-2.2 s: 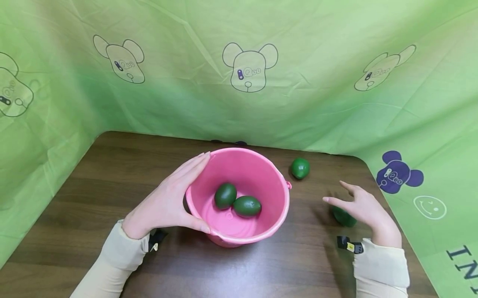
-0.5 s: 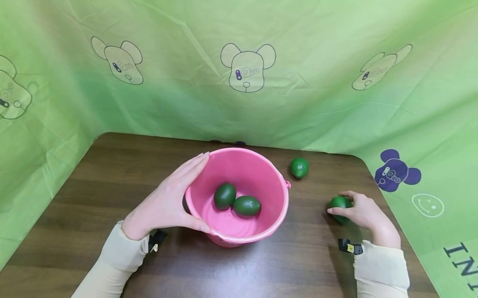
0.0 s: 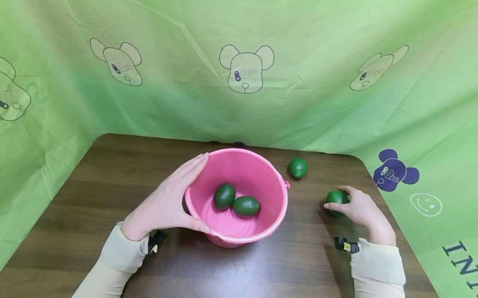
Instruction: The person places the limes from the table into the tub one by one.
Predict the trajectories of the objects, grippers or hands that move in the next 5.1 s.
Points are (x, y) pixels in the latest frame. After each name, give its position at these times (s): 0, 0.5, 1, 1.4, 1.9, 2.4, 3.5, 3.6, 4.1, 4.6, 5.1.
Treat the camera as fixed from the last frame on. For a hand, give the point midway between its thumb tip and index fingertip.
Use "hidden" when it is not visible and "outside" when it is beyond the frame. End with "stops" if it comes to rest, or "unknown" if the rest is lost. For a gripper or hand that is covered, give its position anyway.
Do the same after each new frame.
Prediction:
green lime: (338, 203) (336, 197) (334, 192) (332, 189) (329, 185) (324, 181) (320, 174) (319, 173) (317, 171) (316, 169) (313, 169)
right hand: (344, 195) (342, 190) (340, 185) (339, 182) (336, 178) (331, 175) (326, 168) (325, 167) (324, 165) stops

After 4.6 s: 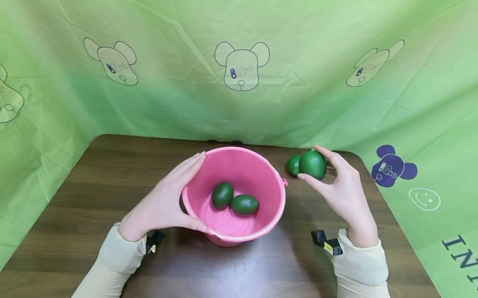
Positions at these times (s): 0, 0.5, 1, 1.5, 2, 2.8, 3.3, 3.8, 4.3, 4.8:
green lime: (313, 166) (310, 165) (306, 166) (305, 164) (303, 163) (297, 166) (289, 171) (282, 172) (278, 174) (271, 178)
right hand: (319, 160) (318, 161) (312, 162) (312, 161) (310, 162) (304, 165) (296, 169) (288, 171) (283, 173) (276, 178)

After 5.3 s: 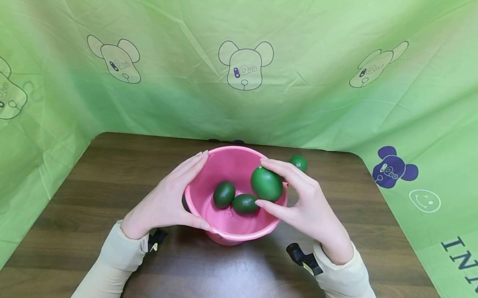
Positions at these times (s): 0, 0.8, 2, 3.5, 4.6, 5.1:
green lime: (267, 184) (259, 190) (244, 210) (217, 224) stops
right hand: (272, 185) (264, 192) (261, 197) (266, 191) (278, 178) (287, 172)

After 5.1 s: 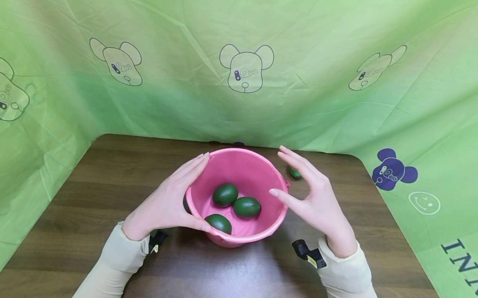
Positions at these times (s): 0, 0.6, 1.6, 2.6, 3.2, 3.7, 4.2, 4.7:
right hand: (288, 174) (297, 167) (307, 157) (306, 156) (306, 156) (305, 155) (307, 156) (309, 157)

